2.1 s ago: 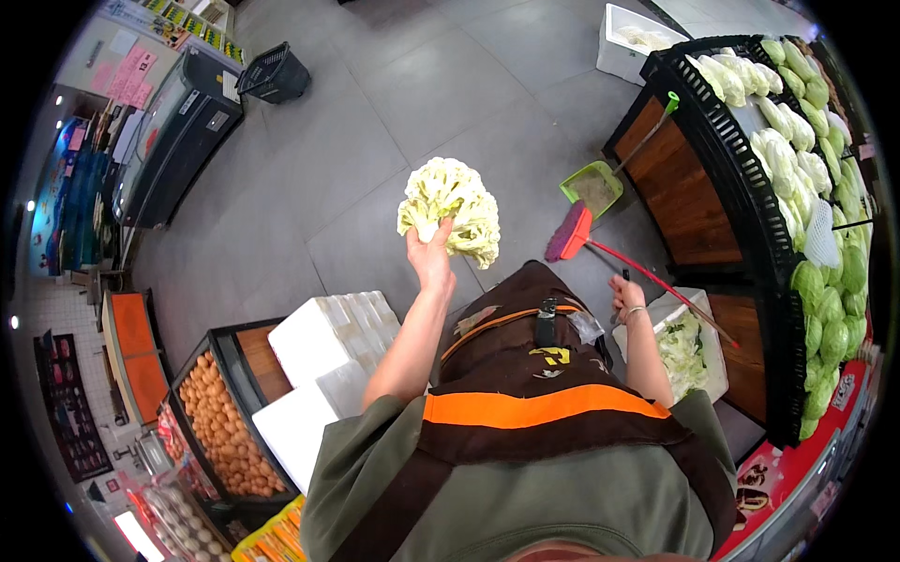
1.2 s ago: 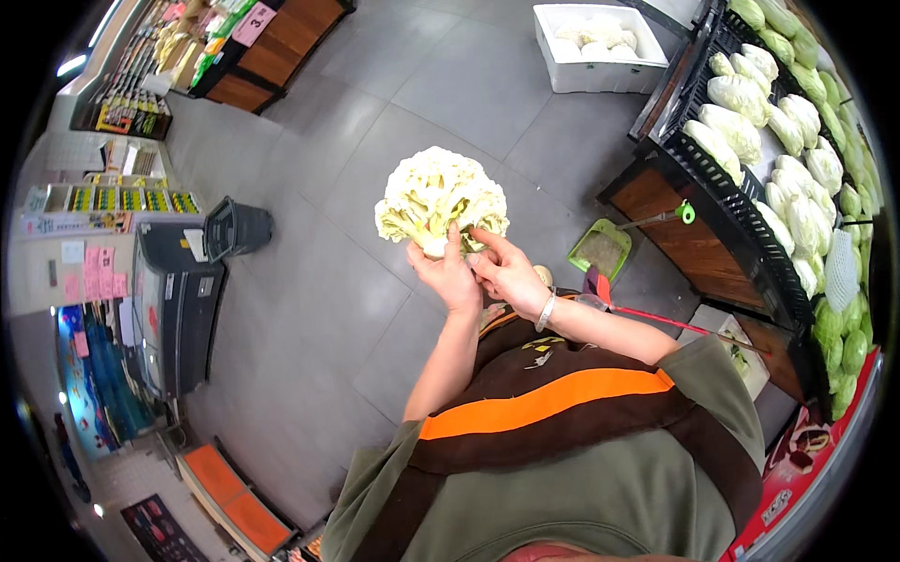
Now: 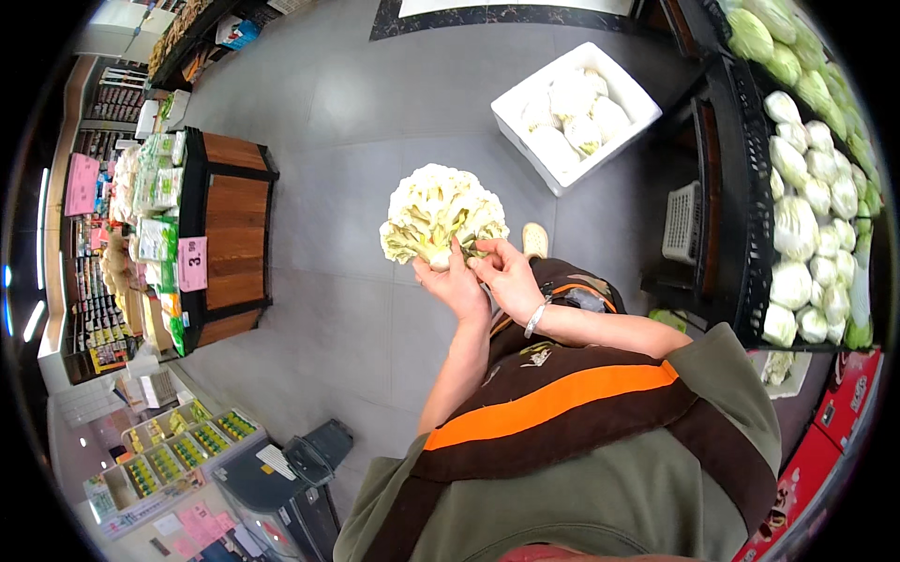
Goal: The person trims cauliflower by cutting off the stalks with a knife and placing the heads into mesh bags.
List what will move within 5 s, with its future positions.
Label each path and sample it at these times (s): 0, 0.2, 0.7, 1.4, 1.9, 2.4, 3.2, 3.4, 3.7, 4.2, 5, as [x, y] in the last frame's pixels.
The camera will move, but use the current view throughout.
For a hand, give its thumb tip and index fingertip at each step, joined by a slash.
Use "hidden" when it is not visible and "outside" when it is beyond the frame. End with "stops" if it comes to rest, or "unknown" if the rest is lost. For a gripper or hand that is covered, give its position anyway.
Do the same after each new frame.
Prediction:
bare cauliflower head: [443, 215] [422, 155] [377, 53] outside outside outside hidden hidden outside outside outside
small dark knife: [478, 254] [455, 189] [389, 68] outside outside hidden hidden hidden hidden outside hidden
left hand: [450, 241]/[431, 242] [431, 170]/[414, 175] [372, 60]/[362, 66] outside outside outside unknown
right hand: [473, 262]/[475, 249] [450, 192]/[453, 186] [386, 74]/[388, 68] outside outside outside outside outside outside outside outside

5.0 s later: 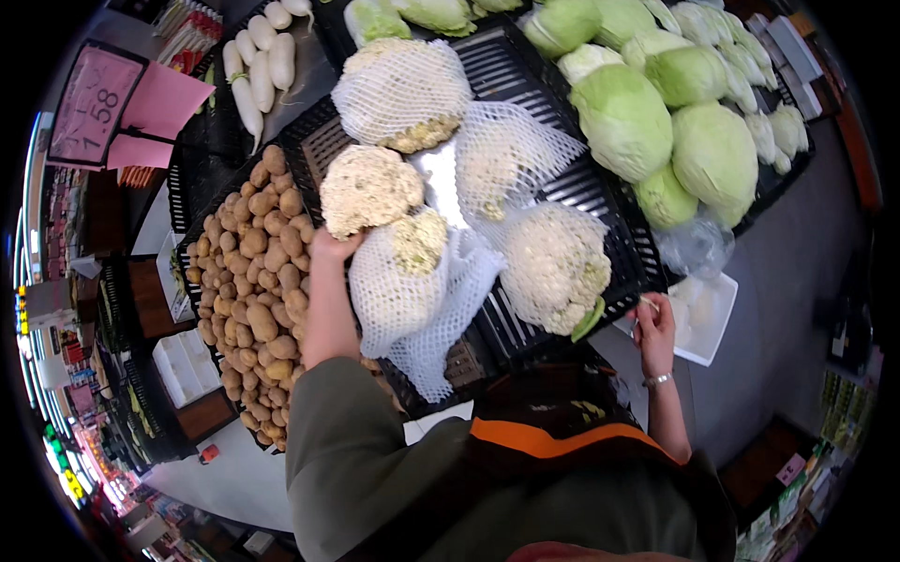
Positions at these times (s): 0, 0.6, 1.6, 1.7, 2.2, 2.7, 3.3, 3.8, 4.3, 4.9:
long-stalked cauliflower head: [502, 160] [502, 160] [512, 155] [500, 156] [461, 136] [458, 139] [450, 143] [474, 220] [637, 434] [694, 479]
white foam mesh sleeve: [513, 150] [513, 150] [528, 140] [523, 141] [488, 149] [484, 152] [486, 158] [541, 256] [632, 468] [681, 503]
small dark knife: hidden hidden [639, 315] [641, 319] [641, 317] [636, 341] [645, 358] [693, 370] [692, 467] [685, 509]
left hand: [329, 218]/[345, 207] [545, 327]/[541, 300] [514, 165]/[500, 112] [503, 151]/[489, 111] [453, 112]/[444, 108] [454, 118]/[448, 106] [440, 117]/[433, 113] [477, 174]/[481, 185] [642, 409]/[644, 393] [709, 477]/[703, 470]
right hand: [643, 302]/[642, 299] [575, 335]/[571, 319] [641, 327]/[634, 313] [643, 331]/[636, 317] [643, 326]/[636, 314] [645, 326]/[633, 311] [655, 345]/[640, 330] [680, 396]/[694, 363] [684, 460]/[697, 437] [674, 514]/[683, 506]

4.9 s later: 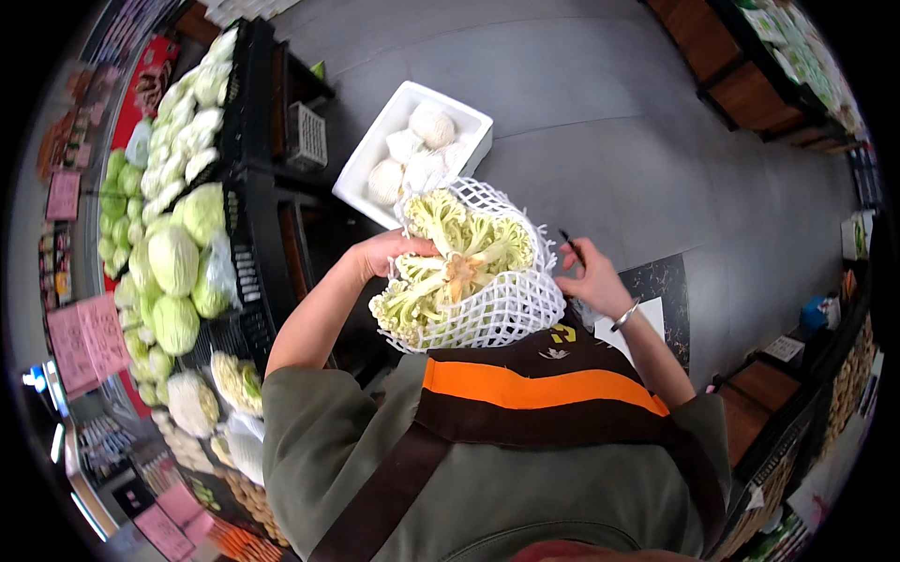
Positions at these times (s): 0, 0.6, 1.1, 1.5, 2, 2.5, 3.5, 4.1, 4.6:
long-stalked cauliflower head: [457, 267] [503, 40] outside outside outside outside outside [194, 12] [179, 26]
white foam mesh sleeve: [503, 288] [546, 41] outside outside outside outside outside [190, 13] [172, 33]
small dark knife: [571, 249] [545, 57] outside outside outside outside outside [192, 2] [173, 20]
left hand: [438, 252]/[455, 244] [486, 28]/[494, 39] outside outside outside outside outside [191, 12]/[194, 15] [176, 26]/[180, 29]
right hand: [555, 284]/[567, 250] outside outside outside outside outside outside outside [175, 16]/[173, 18]

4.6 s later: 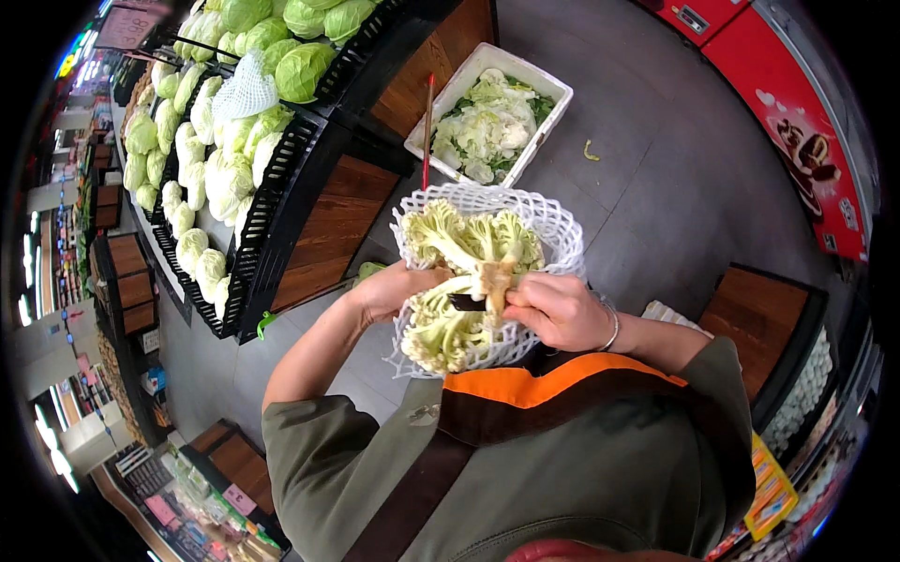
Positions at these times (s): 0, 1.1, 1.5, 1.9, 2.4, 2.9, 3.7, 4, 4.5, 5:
long-stalked cauliflower head: [471, 278] [523, 131] [538, 124] [536, 127] [546, 133] [540, 147] [533, 147] [530, 146] [533, 142] [540, 134]
white foam mesh sleeve: [534, 239] [551, 87] [552, 79] [529, 73] [547, 78] [582, 115] [583, 118] [579, 115] [566, 89] [551, 75]
small dark knife: [478, 302] [548, 104] [576, 99] [565, 89] [581, 93] [545, 37] [522, 101] [517, 101] [490, 29] outside
cut cauliflower stalk piece: hidden hidden hidden hidden hidden hidden hidden [508, 91] [496, 15] outside
left hand: [451, 276]/[465, 269] [508, 127]/[510, 129] [533, 125]/[528, 130] [527, 126]/[523, 128] [539, 137]/[526, 137] [526, 150]/[521, 148] [523, 155]/[515, 152] [522, 153]/[514, 152] [524, 144]/[513, 141] [520, 137]/[504, 132]
right hand: [510, 317]/[519, 305] [574, 109]/[580, 103] [595, 103]/[600, 95] [584, 87]/[582, 72] [593, 93]/[597, 86] [573, 44]/[569, 44] [526, 95]/[519, 107] [519, 100]/[508, 110] [508, 27]/[499, 36] outside

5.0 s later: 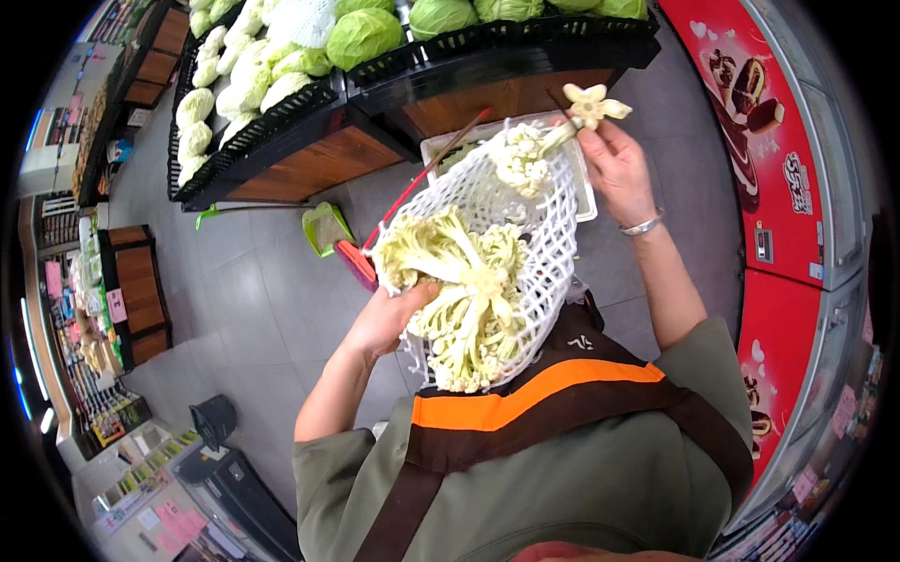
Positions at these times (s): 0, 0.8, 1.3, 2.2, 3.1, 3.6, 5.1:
long-stalked cauliflower head: [460, 292] [460, 287] [471, 288] [466, 290] [455, 299] [443, 305] [440, 303]
white foam mesh sleeve: [527, 246] [485, 199] [527, 205] [528, 217] [526, 283] [527, 286] [501, 256]
small dark knife: [564, 112] [482, 249] [513, 290] [518, 263] [496, 204] [563, 175] [511, 299]
cut cauliflower stalk piece: [591, 107] [510, 224] [540, 271] [520, 215] [521, 210] [522, 207] hidden
left hand: [436, 287]/[439, 261] [446, 270]/[452, 253] [452, 284]/[460, 254] [446, 292]/[453, 266] [436, 299]/[444, 281] [423, 302]/[430, 290] [425, 297]/[434, 289]
right hand: [585, 130]/[564, 120] [512, 258]/[490, 246] [549, 303]/[527, 286] [538, 277]/[523, 246] [519, 217]/[521, 200] [542, 184]/[543, 178] [539, 301]/[540, 295]

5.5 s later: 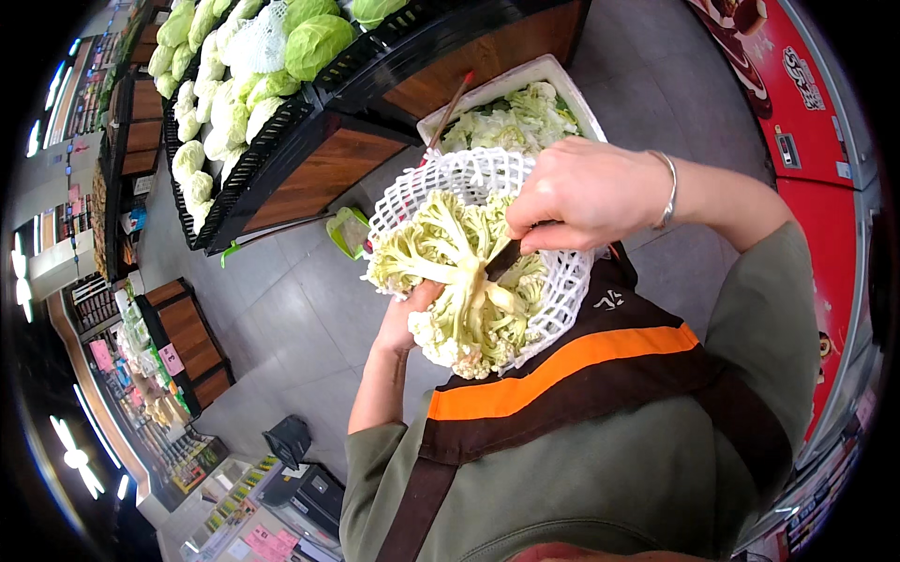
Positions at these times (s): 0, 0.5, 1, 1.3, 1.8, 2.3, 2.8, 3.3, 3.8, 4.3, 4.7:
long-stalked cauliflower head: [460, 278] [466, 280] [457, 275] [459, 268] [458, 265] [457, 275] [467, 266] [481, 224] [495, 184] [543, 101] [520, 124]
white foam mesh sleeve: [541, 274] [560, 270] [541, 279] [530, 286] [533, 273] [544, 269] [520, 286] [499, 258] [500, 218] [495, 128] [492, 163]
small dark knife: [506, 257] [507, 260] [509, 259] [513, 254] [566, 186] [454, 184] [499, 176] [501, 168] hidden hidden hidden
left hand: [441, 277]/[446, 263] [449, 270]/[454, 254] [449, 274]/[451, 257] [452, 265]/[455, 245] [454, 254]/[470, 240] [445, 270]/[449, 255] [437, 264]/[451, 261] [456, 208]/[463, 222] [450, 162]/[458, 182] [414, 109]/[423, 109] [435, 134]/[432, 132]
right hand: [537, 245]/[540, 230] [526, 238]/[519, 222] [541, 254]/[538, 242] [543, 260]/[541, 243] [536, 201]/[534, 192] [493, 215]/[496, 194] [508, 206]/[522, 211] [492, 189]/[485, 192] [524, 174]/[490, 165] [565, 93]/[536, 89] [550, 113]/[520, 110]

